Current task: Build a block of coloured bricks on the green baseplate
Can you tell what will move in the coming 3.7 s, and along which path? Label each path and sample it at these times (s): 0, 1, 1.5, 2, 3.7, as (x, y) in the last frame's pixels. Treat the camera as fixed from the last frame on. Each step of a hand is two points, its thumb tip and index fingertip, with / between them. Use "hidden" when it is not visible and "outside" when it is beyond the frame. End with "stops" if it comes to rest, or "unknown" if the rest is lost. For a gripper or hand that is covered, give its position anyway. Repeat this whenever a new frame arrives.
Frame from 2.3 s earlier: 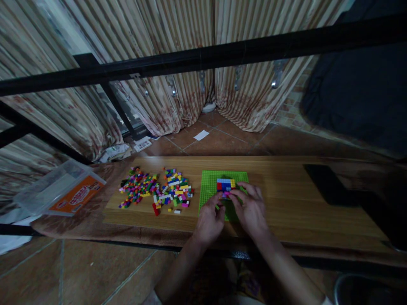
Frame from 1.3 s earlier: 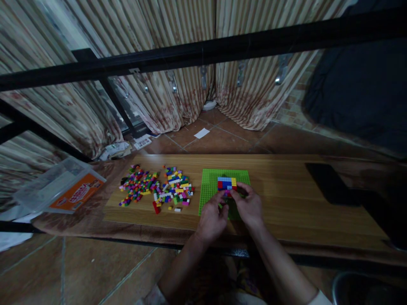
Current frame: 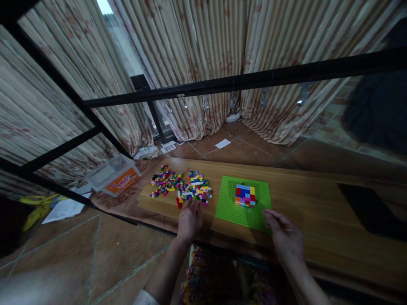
long pink brick: hidden hidden hidden (228, 211) (196, 212)
left hand: (198, 208)/(202, 203) (206, 202)/(203, 201) (206, 204)/(204, 198) (231, 218)/(227, 203) (199, 211)/(198, 210)
right hand: (267, 213)/(265, 212) (304, 243)/(293, 240) (322, 266)/(307, 259) (262, 232)/(255, 222) (207, 200)/(203, 199)

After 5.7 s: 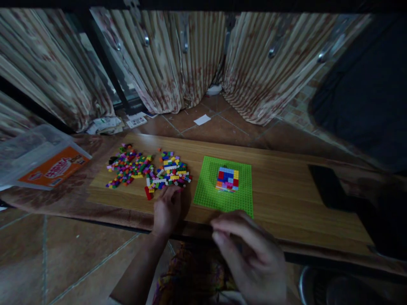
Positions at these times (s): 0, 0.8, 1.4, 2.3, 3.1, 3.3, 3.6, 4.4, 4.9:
long pink brick: hidden (223, 183) (223, 183) (173, 192) stops
small black brick: hidden hidden hidden hidden hidden (179, 186) (180, 186) (204, 200) (211, 205)
left hand: (179, 192)/(182, 190) (224, 182)/(226, 183) (219, 184)/(221, 184) (169, 197)/(172, 195) (169, 199)/(173, 195) (169, 199)/(173, 196) (169, 200)/(173, 197) (167, 201)/(171, 197) (178, 181)/(177, 172)
right hand: (230, 286)/(228, 271) (232, 188)/(234, 171) (232, 187)/(233, 173) (180, 187)/(174, 186) (184, 187)/(178, 188) (182, 188)/(178, 189) (181, 187)/(178, 188) (204, 201)/(202, 198) (211, 209)/(210, 204)

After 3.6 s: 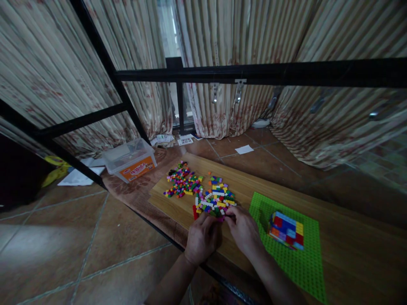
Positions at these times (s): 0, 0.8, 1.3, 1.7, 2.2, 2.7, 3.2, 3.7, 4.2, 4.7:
small black brick: (227, 215) (258, 243) (265, 253) (263, 248) (279, 247) (292, 236) (286, 227) stops
left hand: (217, 226)/(221, 225) (215, 227)/(219, 224) (228, 209)/(226, 200) (220, 200)/(224, 197) (224, 196)/(224, 198) (222, 199)/(226, 197) (259, 222)/(265, 217) (288, 250)/(291, 231) (291, 249)/(288, 231) (295, 257)/(284, 228)
right hand: (228, 216)/(225, 216) (260, 245)/(253, 239) (267, 259)/(261, 251) (265, 255)/(260, 246) (281, 255)/(276, 242) (300, 237)/(294, 229) (290, 231)/(284, 225) (292, 234)/(285, 226) (296, 225)/(296, 215) (292, 225)/(291, 214)

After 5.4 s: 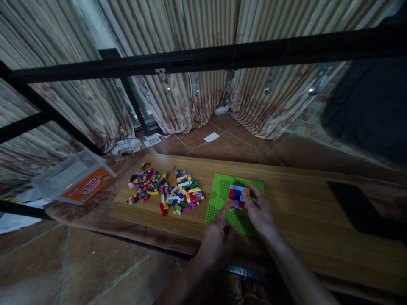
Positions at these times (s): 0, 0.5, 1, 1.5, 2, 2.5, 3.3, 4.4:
small dark brick: hidden hidden hidden (208, 192) (237, 216) (234, 197) (239, 200) (239, 200)
left hand: (235, 229)/(230, 205) (184, 195)/(188, 192) (187, 190)/(189, 190) (208, 195)/(206, 196) (237, 217)/(236, 218) (235, 213)/(235, 200) (235, 215)/(235, 198) (220, 220)/(218, 203)
right hand: (244, 191)/(246, 184) (240, 195)/(244, 186) (239, 194)/(243, 186) (236, 205)/(234, 194) (240, 221)/(236, 215) (238, 198)/(236, 194) (248, 194)/(249, 186) (251, 197)/(254, 185)

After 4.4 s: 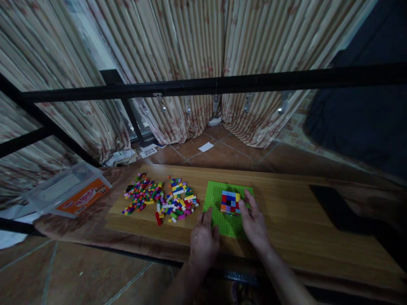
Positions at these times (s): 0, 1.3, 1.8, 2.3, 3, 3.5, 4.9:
long white brick: hidden hidden hidden hidden (179, 194) (178, 196) (224, 235)
right hand: (241, 203)/(244, 192) (212, 258)/(216, 235) (208, 256)/(214, 231) (186, 235)/(185, 220) (183, 193)/(181, 192) (181, 195)/(181, 197) (232, 237)/(226, 235)

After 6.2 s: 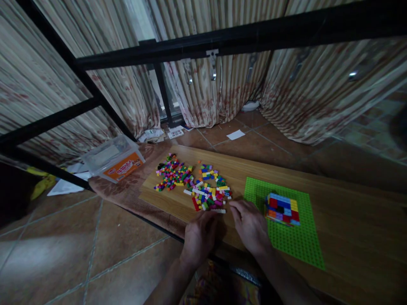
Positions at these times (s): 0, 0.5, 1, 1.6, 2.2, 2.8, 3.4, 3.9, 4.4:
small red brick: hidden hidden (241, 221) (240, 212) (237, 207) (234, 202) stops
tiny white brick: hidden hidden hidden hidden hidden (268, 217) (275, 206) (275, 207) hidden
left hand: (214, 221)/(220, 214) (214, 223)/(221, 217) (215, 223)/(222, 218) (216, 217)/(221, 210) (221, 199)/(224, 201) (244, 215)/(249, 209) (273, 227)/(275, 208) (274, 227)/(274, 207) (274, 230)/(276, 207)
right hand: (233, 206)/(227, 206) (220, 197)/(217, 198) (244, 213)/(238, 213) (239, 213)/(233, 208) (231, 196)/(224, 198) (271, 219)/(262, 220) (281, 207)/(274, 207) (288, 206)/(290, 194) (280, 206)/(287, 192)

